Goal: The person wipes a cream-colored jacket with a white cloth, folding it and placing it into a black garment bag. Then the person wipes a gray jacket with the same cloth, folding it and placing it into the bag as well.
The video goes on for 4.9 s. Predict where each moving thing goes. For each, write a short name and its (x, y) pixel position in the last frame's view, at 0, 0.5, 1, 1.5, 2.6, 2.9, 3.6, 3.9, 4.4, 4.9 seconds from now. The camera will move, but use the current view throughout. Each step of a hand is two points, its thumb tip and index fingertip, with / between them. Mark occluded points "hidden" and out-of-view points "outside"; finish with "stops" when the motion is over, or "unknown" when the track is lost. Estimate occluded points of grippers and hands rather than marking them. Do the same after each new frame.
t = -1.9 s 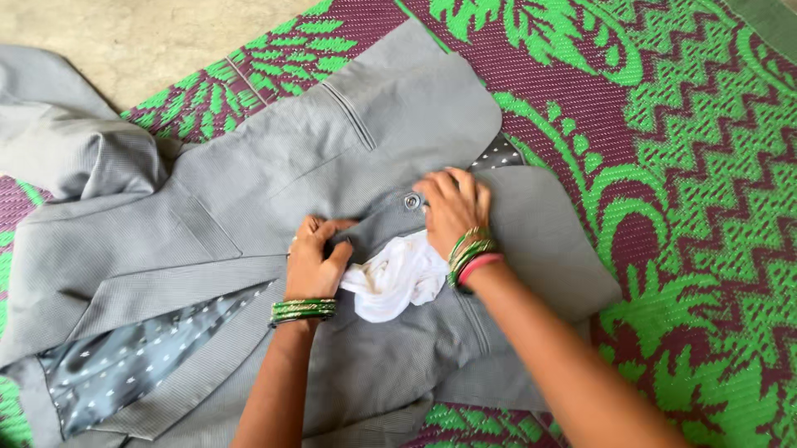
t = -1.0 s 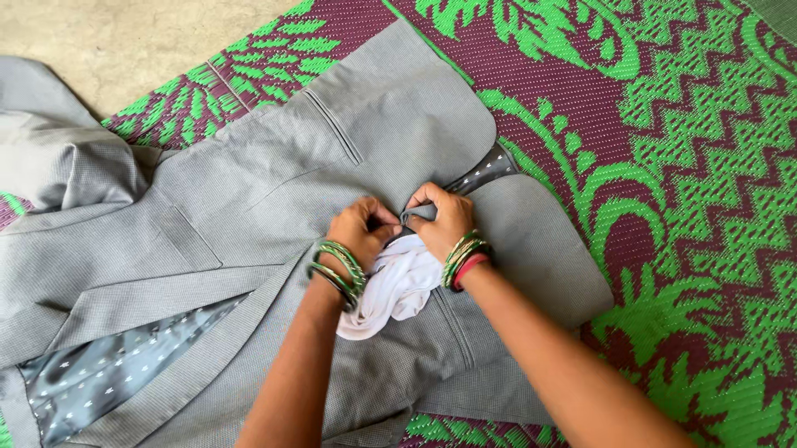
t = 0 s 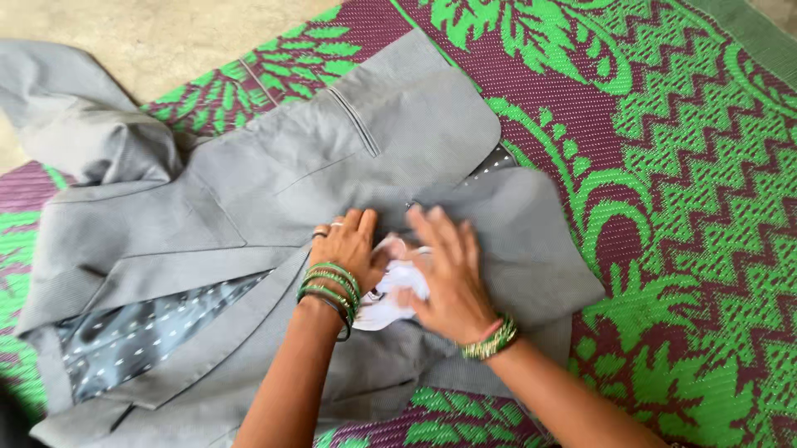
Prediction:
gray jacket with dotted lining: (318, 255) (323, 283) (318, 294) (326, 299) (317, 331) (326, 352) (325, 351) (330, 344) (301, 357) (306, 391)
white cloth: (389, 289) (418, 370) (376, 363) (392, 282) outside stops
left hand: (385, 251)/(372, 228) (380, 347)/(401, 323) (380, 421)/(370, 402) outside (178, 273)/(206, 281) (143, 266)/(185, 265) (190, 337)/(126, 306) (148, 365)/(124, 307) (186, 332)/(182, 261) (240, 351)/(218, 360)
right hand: (403, 294)/(402, 255) (453, 324)/(435, 290) (375, 254)/(372, 252) (370, 230)/(377, 221) (270, 311)/(283, 281) (303, 314)/(271, 262) (253, 351)/(251, 313) (275, 299)/(287, 291) (268, 318)/(260, 305) (251, 395)/(249, 384)

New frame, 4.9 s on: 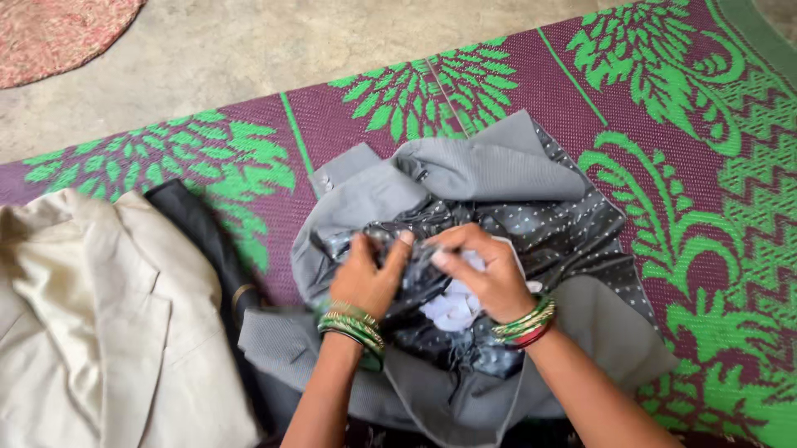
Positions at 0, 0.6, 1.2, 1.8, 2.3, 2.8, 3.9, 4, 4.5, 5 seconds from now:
gray jacket with dotted lining: (455, 286) (462, 286) (454, 287) (481, 314) (470, 311) (466, 303) (484, 337) (486, 335) (479, 322) (526, 409)
left hand: (394, 256)/(371, 262) (365, 239)/(379, 245) (345, 260)/(322, 238) (385, 303)/(375, 290) (385, 280)/(405, 275) (365, 250)/(371, 252) (397, 296)/(410, 296) (397, 314)/(416, 301) (371, 320)/(356, 278) (583, 290)/(511, 278)
right hand: (443, 262)/(439, 256) (410, 290)/(402, 272) (493, 268)/(476, 239) (455, 382)/(441, 369) (416, 291)/(418, 280) (444, 340)/(452, 335) (446, 354)/(452, 340) (440, 345)/(446, 339) (619, 358)/(640, 349) (654, 239)/(656, 236)

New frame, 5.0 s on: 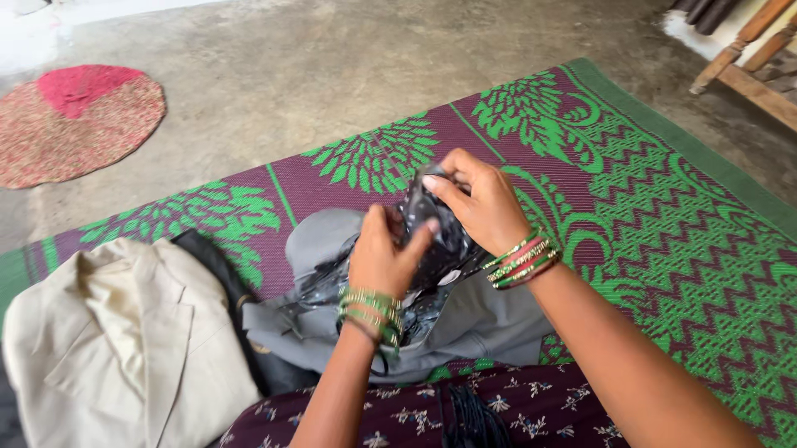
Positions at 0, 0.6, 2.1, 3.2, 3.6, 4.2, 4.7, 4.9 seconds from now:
gray jacket with dotted lining: (398, 299) (410, 290) (415, 290) (415, 292) (416, 293) (410, 290) (401, 297) (402, 286)
left hand: (427, 228)/(392, 231) (383, 220)/(379, 227) (364, 201)/(379, 200) (335, 197)/(358, 193) (374, 186)/(379, 208) (416, 265)/(404, 250) (325, 237)/(298, 223) (305, 249)/(275, 242)
right hand: (428, 180)/(437, 182) (403, 261)/(397, 260) (424, 217)/(419, 197) (399, 261)/(414, 252) (417, 213)/(427, 214) (499, 182)/(506, 190) (478, 242)/(467, 215) (469, 217)/(471, 204)

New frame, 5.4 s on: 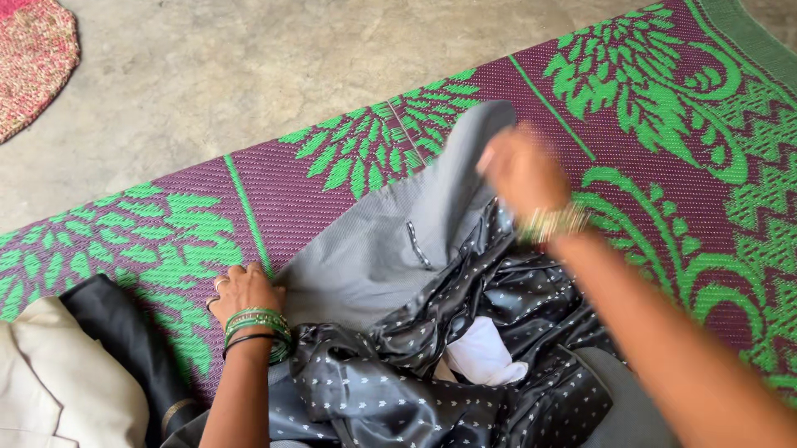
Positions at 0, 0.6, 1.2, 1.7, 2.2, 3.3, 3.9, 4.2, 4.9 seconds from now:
gray jacket with dotted lining: (417, 330) (409, 296) (414, 285) stops
white cloth: (479, 355) (466, 328) (340, 262) (328, 195) (267, 272) (253, 249) (297, 188) (239, 260) (356, 202)
left hand: (281, 289)/(255, 277) (365, 301)/(326, 246) (301, 299)/(258, 265) (289, 294)/(259, 262) (294, 299)/(240, 272) (284, 297)/(239, 271) (281, 296)/(241, 266) (283, 299)/(246, 273) (275, 296)/(240, 267)
right hand: (492, 150)/(491, 151) (479, 320)/(463, 303) (327, 249)/(316, 205) (333, 211)/(341, 187) (284, 290)/(262, 261) (285, 270)/(254, 248) (322, 200)/(314, 183) (279, 253)/(249, 232) (374, 196)/(363, 199)

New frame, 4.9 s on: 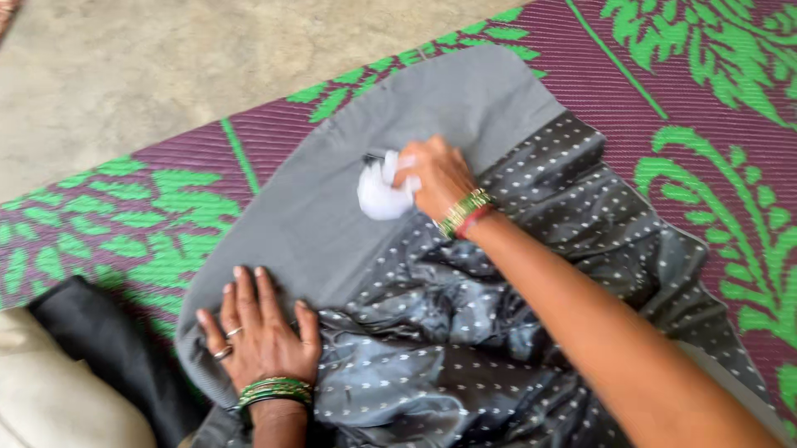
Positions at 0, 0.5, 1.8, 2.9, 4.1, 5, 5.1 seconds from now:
gray jacket with dotted lining: (448, 286) (448, 286) (448, 286) (448, 286) (448, 286) (433, 264) (433, 244)
white cloth: (389, 188) (420, 178) (361, 137) (403, 135) (499, 69) (510, 102) (534, 81)
left hand: (300, 303)/(256, 271) (295, 305)/(259, 269) (393, 199)/(349, 161) (389, 199)/(347, 164) (388, 194)/(344, 158) (253, 244)/(218, 239) (251, 206)/(219, 203)
right hand: (408, 179)/(395, 184) (439, 176)/(422, 172) (390, 153)/(364, 142) (431, 148)/(420, 127) (517, 105)/(505, 81) (511, 114)/(523, 67) (531, 93)/(562, 40)

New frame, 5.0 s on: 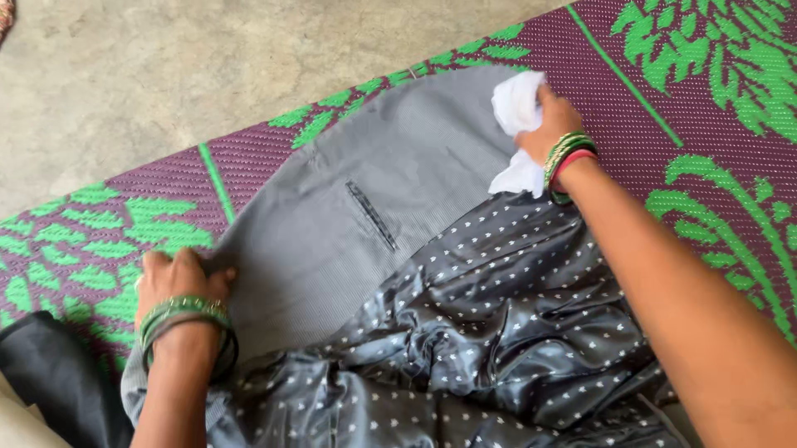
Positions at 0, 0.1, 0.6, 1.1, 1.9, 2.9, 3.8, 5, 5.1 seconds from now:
gray jacket with dotted lining: (430, 299) (430, 278) (461, 276) (475, 277) (459, 254) (457, 253) (445, 266) stops
white cloth: (521, 124) (547, 103) (513, 141) (531, 286) (527, 122) (345, 246) (411, 221) (426, 188) (474, 146)
left hand: (234, 271)/(197, 264) (234, 230)/(200, 225) (343, 231)/(364, 197) (338, 230)/(350, 181) (392, 271)/(316, 192) (303, 171)/(285, 190) (306, 183)/(290, 182) (291, 238)/(280, 195) (290, 233)/(280, 190)
right hand: (521, 138)/(535, 88) (544, 115)/(578, 61) (511, 149)/(525, 104) (514, 311)/(490, 248) (550, 136)/(534, 110) (383, 265)/(356, 260) (433, 233)/(417, 226) (454, 217)/(439, 203) (481, 176)/(466, 151)

